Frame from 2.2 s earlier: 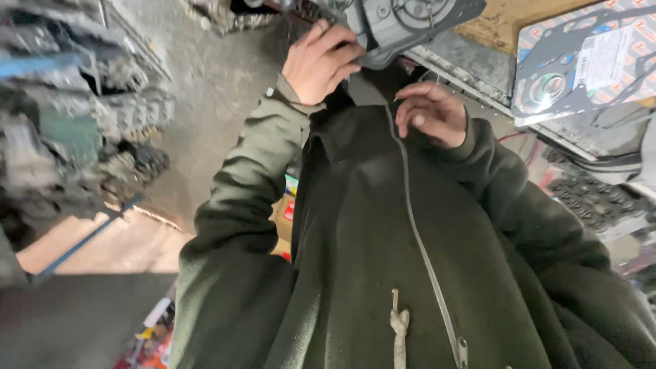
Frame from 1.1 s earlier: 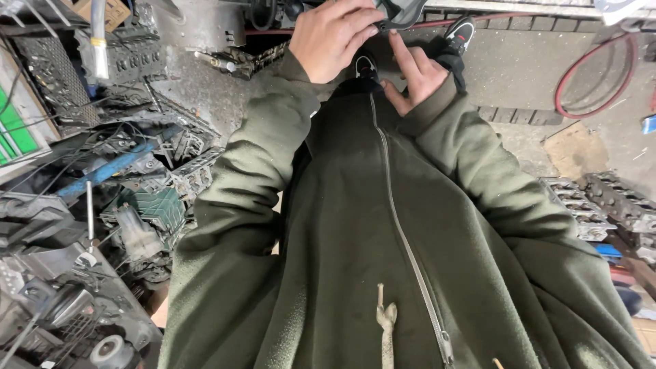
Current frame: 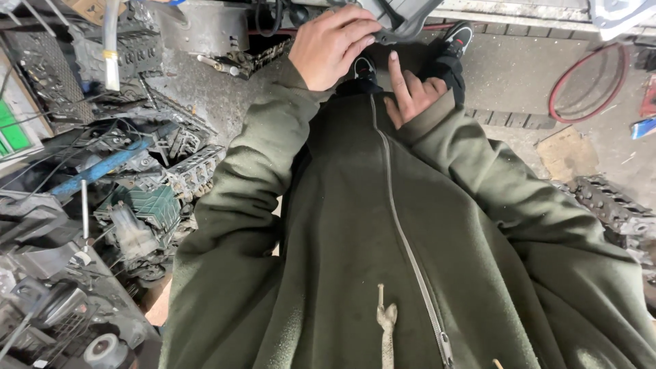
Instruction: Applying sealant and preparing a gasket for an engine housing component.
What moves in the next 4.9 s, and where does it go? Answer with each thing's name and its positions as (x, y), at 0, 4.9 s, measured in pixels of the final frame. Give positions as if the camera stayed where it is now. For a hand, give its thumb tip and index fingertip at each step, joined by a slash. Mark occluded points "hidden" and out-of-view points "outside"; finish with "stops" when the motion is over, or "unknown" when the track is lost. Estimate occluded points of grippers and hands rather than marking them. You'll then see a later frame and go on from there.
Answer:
gray metal engine cover: (390, 10) outside
dark gray cover gasket: (395, 31) outside
left hand: (371, 42)/(375, 27) outside

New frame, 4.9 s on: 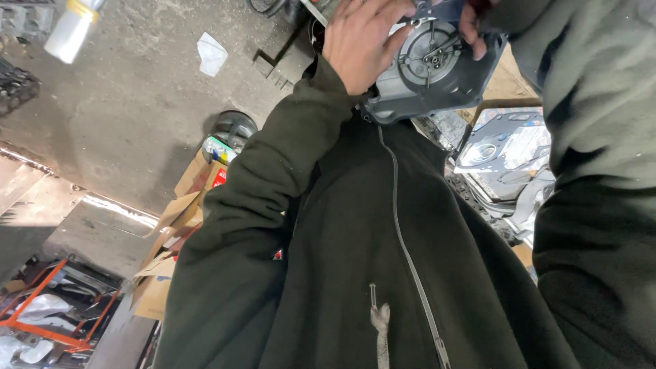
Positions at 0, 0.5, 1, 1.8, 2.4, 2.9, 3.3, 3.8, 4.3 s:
gray metal engine cover: (425, 62) (423, 54) (417, 57) (412, 59) (408, 59) (416, 62) (423, 65) (420, 55) (412, 47)
dark gray cover gasket: (428, 58) (426, 51) (419, 56) (414, 56) (409, 57) (420, 55) stops
left hand: (410, 29)/(408, 8) (400, 28)/(401, 7) (395, 26)/(394, 7) (389, 28)/(389, 9) (387, 26)/(387, 10) (349, 54)/(336, 21) (346, 59)/(334, 48) stops

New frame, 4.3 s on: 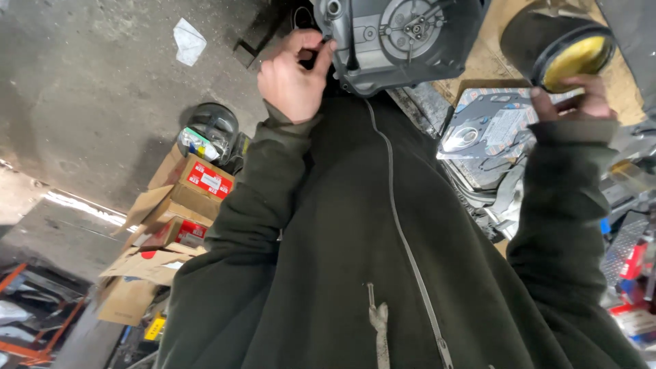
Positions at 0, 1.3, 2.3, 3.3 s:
gray metal engine cover: (398, 36) (343, 25) (339, 63) (508, 23)
dark gray cover gasket: (398, 33) outside (314, 16) (514, 24)
left hand: (333, 44)/(316, 36) (311, 38)/(294, 4) (312, 19)/(305, 8) (549, 51)/(557, 30)
right hand: (538, 100)/(566, 82) (344, 2)/outside outside (541, 74)/(573, 38)

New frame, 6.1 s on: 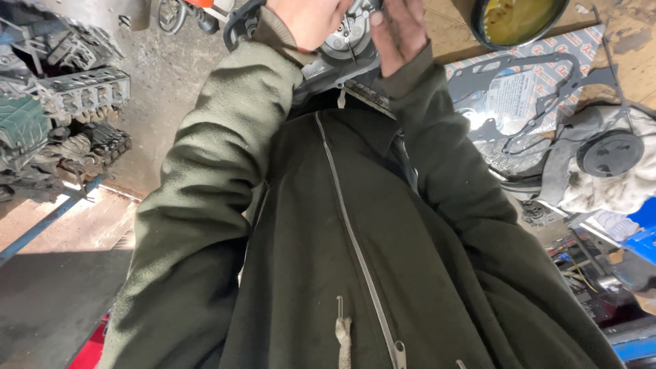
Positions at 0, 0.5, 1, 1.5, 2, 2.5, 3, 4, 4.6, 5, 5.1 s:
gray metal engine cover: (333, 43) outside outside stops
dark gray cover gasket: (328, 36) outside outside stops
dirty white rag: (605, 179) (605, 179) (605, 179) (605, 179) (605, 179) (605, 179) (630, 139) outside outside outside outside
round black lid: (610, 154) (610, 154) (610, 154) (610, 154) (610, 154) (610, 154) (632, 99) hidden hidden hidden hidden
right hand: (374, 20)/outside (384, 7)/outside (452, 87)/(488, 53) (505, 70)/(502, 60) (463, 82)/(504, 30) (445, 165)/(509, 157) (629, 167)/(639, 171) (629, 146)/outside outside outside outside

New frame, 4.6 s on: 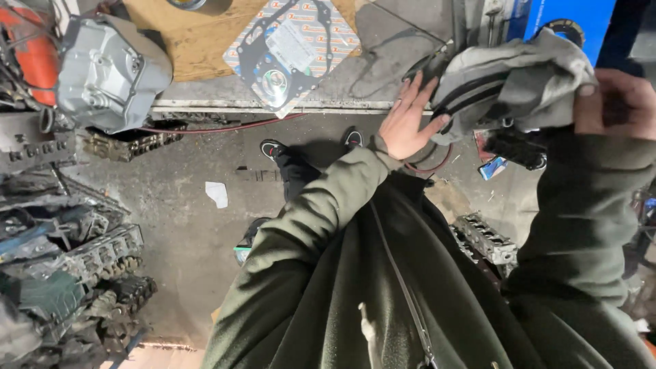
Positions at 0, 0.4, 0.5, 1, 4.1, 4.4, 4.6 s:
dark gray cover gasket: (102, 72) (102, 72) (102, 72) (102, 72) (102, 72) (135, 112) (134, 111)
dirty white rag: (518, 87) (582, 191) (598, 217) (536, 287) hidden hidden hidden
left hand: (447, 123)/(436, 82) (550, 258)/(570, 217) (579, 272)/(596, 226) (617, 360)/(622, 294) (128, 135)/(114, 119) stops
right hand: (579, 104)/(579, 96) (523, 226)/(574, 190) (562, 250)/(600, 223) (559, 238)/(592, 235) (210, 69)/(213, 45) unknown

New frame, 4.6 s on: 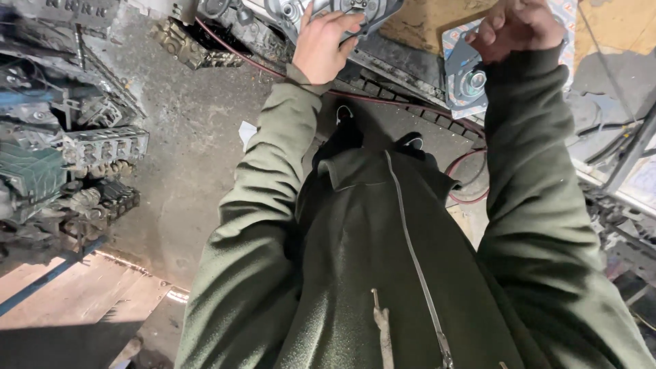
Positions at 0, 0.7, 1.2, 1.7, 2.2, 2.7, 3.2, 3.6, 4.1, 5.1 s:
dark gray cover gasket: (369, 21) (356, 31) (353, 28) (354, 29) (352, 24) (351, 28) (339, 36) (338, 38) (340, 35) hidden
left hand: (352, 42)/(360, 19) (346, 37)/(348, 20) (346, 36)/(344, 27) (347, 37)/(350, 19) (352, 29)/(349, 23) (344, 31)/(347, 23) (342, 43)/(339, 26) (342, 44)/(341, 28) (342, 37)/(342, 29) (329, 31)/(327, 17)
right hand: (516, 10)/(509, 8) (367, 74)/(370, 49) (374, 65)/(367, 36) (366, 72)/(364, 34) (385, 78)/(388, 42) (348, 78)/(354, 38) (349, 74)/(354, 32) (349, 76)/(353, 33) (345, 75)/(350, 33) (450, 132)/(457, 109)

